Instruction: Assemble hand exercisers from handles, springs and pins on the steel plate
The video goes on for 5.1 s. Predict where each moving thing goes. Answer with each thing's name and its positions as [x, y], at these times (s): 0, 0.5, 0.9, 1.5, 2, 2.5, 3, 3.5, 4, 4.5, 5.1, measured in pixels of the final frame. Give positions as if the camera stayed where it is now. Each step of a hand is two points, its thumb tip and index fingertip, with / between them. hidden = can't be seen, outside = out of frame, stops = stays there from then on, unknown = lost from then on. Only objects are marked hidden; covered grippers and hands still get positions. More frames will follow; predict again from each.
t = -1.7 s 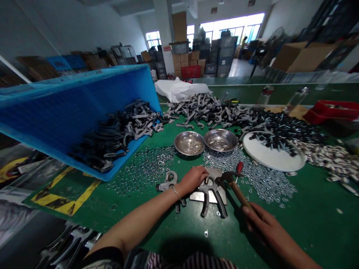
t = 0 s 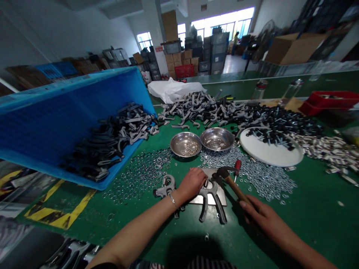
claw hammer with wooden handle: [241, 197] [248, 208] [238, 209] [238, 209] [238, 209] [238, 209] [238, 209] [238, 209] [247, 203] [248, 203] [251, 190]
red-handled screwdriver: [237, 168] [237, 168] [236, 158] [218, 162] [220, 163] [215, 175] [214, 167] [227, 167] stops
gray and black hand exerciser: [211, 197] [209, 194] [212, 191] [209, 188] [208, 190] [205, 192] [208, 186] [210, 188] stops
left hand: [207, 179]/[207, 179] [214, 178]/[213, 180] [217, 197]/[218, 196] [216, 196]/[218, 196] [215, 195]/[218, 196] [214, 194]/[217, 195] [212, 190]/[217, 191] unknown
right hand: [240, 200]/[240, 206] [249, 200]/[251, 211] [233, 161]/[238, 164] [214, 160]/[214, 166] [215, 160]/[213, 165] [208, 169]/[212, 171] [208, 164]/[211, 167] [250, 172]/[250, 167] [248, 221]/[247, 210] [248, 218]/[247, 210] [258, 206]/[250, 208]

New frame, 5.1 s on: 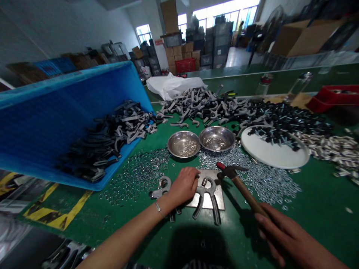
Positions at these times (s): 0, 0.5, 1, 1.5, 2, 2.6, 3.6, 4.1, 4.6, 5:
claw hammer with wooden handle: [250, 200] [235, 188] [237, 194] [240, 202] [243, 209] stops
gray and black hand exerciser: [207, 196] [207, 197] [208, 198] [162, 199] [138, 190] stops
stack of gray hand exercisers: [163, 192] [163, 192] [163, 192] [163, 192] [139, 193] [142, 194] stops
gray slotted exerciser handle: hidden hidden hidden hidden hidden [121, 141] [180, 170] [184, 187] [184, 202] [182, 204]
steel coil spring: hidden hidden hidden hidden hidden hidden [270, 200] [207, 197] [197, 205] [205, 199]
left hand: [198, 181]/[201, 177] [200, 192]/[197, 189] [201, 194]/[197, 190] [154, 201]/[157, 190] [129, 194]/[136, 183] [123, 150]/[124, 152] [174, 169]/[177, 167] [192, 187]/[191, 187] [196, 206]/[197, 203] [185, 211]/[190, 193]
right hand: [258, 216]/[249, 216] [236, 196]/[237, 202] unknown

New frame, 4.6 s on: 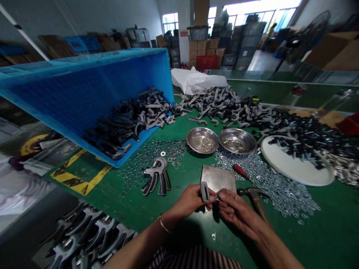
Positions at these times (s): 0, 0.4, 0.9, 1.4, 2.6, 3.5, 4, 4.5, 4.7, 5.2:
gray slotted exerciser handle: [205, 194] [202, 195] [210, 193] [187, 200] [211, 182] hidden hidden [209, 183] [215, 189] [209, 194]
steel coil spring: [218, 199] [226, 195] [223, 193] [182, 189] [207, 176] hidden hidden [207, 178] [212, 183] [205, 188]
black-knobbed adjustment screw: hidden hidden hidden hidden hidden [274, 142] [249, 162] [215, 189] [220, 195] [215, 202]
left hand: [218, 199]/[216, 197] [203, 201]/[209, 187] [212, 201]/[211, 187] [186, 191]/[189, 197] [217, 178]/[218, 177] unknown
right hand: [221, 196]/[221, 199] [226, 196]/[225, 192] [220, 193]/[222, 191] [184, 166]/[184, 166] [221, 195]/[215, 182] [273, 133]/[275, 130] unknown

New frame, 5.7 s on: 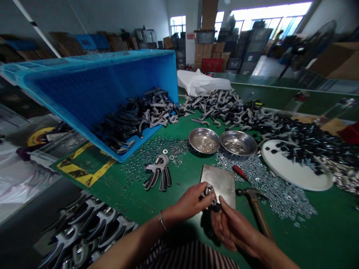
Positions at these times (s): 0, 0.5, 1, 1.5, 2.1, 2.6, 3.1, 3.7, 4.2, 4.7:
claw hammer with wooden handle: [261, 217] [261, 217] [261, 217] [261, 217] [261, 217] [261, 217] [257, 208] [265, 198] [254, 199] [259, 194]
gray slotted exerciser handle: [210, 197] [210, 193] [215, 196] [215, 192] [223, 183] [217, 177] [217, 177] [220, 175] stops
steel coil spring: [208, 190] [207, 184] [216, 192] [212, 184] [224, 178] stops
black-knobbed adjustment screw: [217, 207] [219, 201] [220, 202] [218, 199] [216, 190] [215, 184] [215, 184] [217, 184] [215, 185] hidden
left hand: [215, 194]/[213, 197] [213, 189]/[212, 194] [220, 192]/[221, 192] [217, 186]/[219, 188] [226, 182]/[224, 180] [238, 150]/[241, 152] [244, 149]/[244, 149] [220, 168]/[217, 171] [223, 172]/[219, 172] [225, 189]/[222, 162]
right hand: [219, 199]/[215, 220] [216, 204]/[216, 210] [221, 196]/[218, 212] [221, 198]/[220, 209] [234, 202]/[229, 202] unknown

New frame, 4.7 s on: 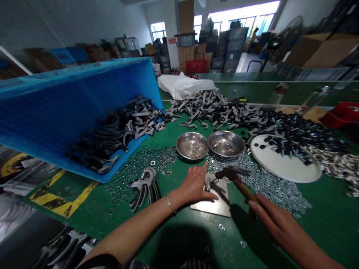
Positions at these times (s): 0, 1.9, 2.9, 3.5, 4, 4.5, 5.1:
claw hammer with wooden handle: [250, 197] [256, 204] stops
gray slotted exerciser handle: [209, 181] [222, 194] [214, 217] [210, 204] [209, 200] stops
gray hooked exerciser handle: hidden [187, 161] [203, 204] [207, 186] [203, 187] [203, 187] [210, 184]
steel coil spring: [214, 182] [223, 181] [217, 201] [218, 190] stops
left hand: [217, 197]/[210, 167] [184, 149]/[183, 152] [208, 214]/[203, 204] [220, 204]/[209, 187] [224, 145]/[222, 145] [221, 145]/[221, 147] [212, 186]/[210, 186]
right hand: [247, 204]/[244, 207] [216, 186]/[215, 196] [209, 211]/[209, 213] [224, 180]/[224, 181] [221, 148]/[223, 144] [221, 148]/[223, 144] [225, 183]/[226, 188]

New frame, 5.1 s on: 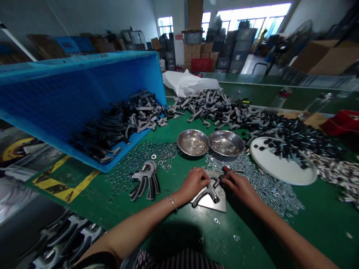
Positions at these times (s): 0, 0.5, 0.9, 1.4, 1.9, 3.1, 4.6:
claw hammer with wooden handle: [252, 211] [252, 211] [254, 204] [248, 201] [246, 205] [252, 212] [252, 212]
red-handled screwdriver: [227, 170] [227, 170] [227, 170] [227, 170] [227, 170] [220, 172] [219, 179]
gray hooked exerciser handle: [208, 181] [210, 178] [209, 181] [208, 179] [209, 180] [214, 198] [214, 199]
steel coil spring: [216, 185] [216, 185] [215, 187] [216, 186] [215, 188] [205, 180] [204, 179]
left hand: [210, 181]/[208, 182] [211, 182]/[209, 182] [208, 192]/[211, 186] [209, 195]/[211, 185] [209, 194]/[208, 172] [205, 193]/[202, 181] [206, 193]/[202, 181]
right hand: [223, 180]/[224, 184] [221, 178]/[221, 181] [235, 185]/[241, 184] [240, 196]/[236, 194] [236, 194]/[232, 203] [213, 173]/[214, 174] [211, 181]/[211, 180]

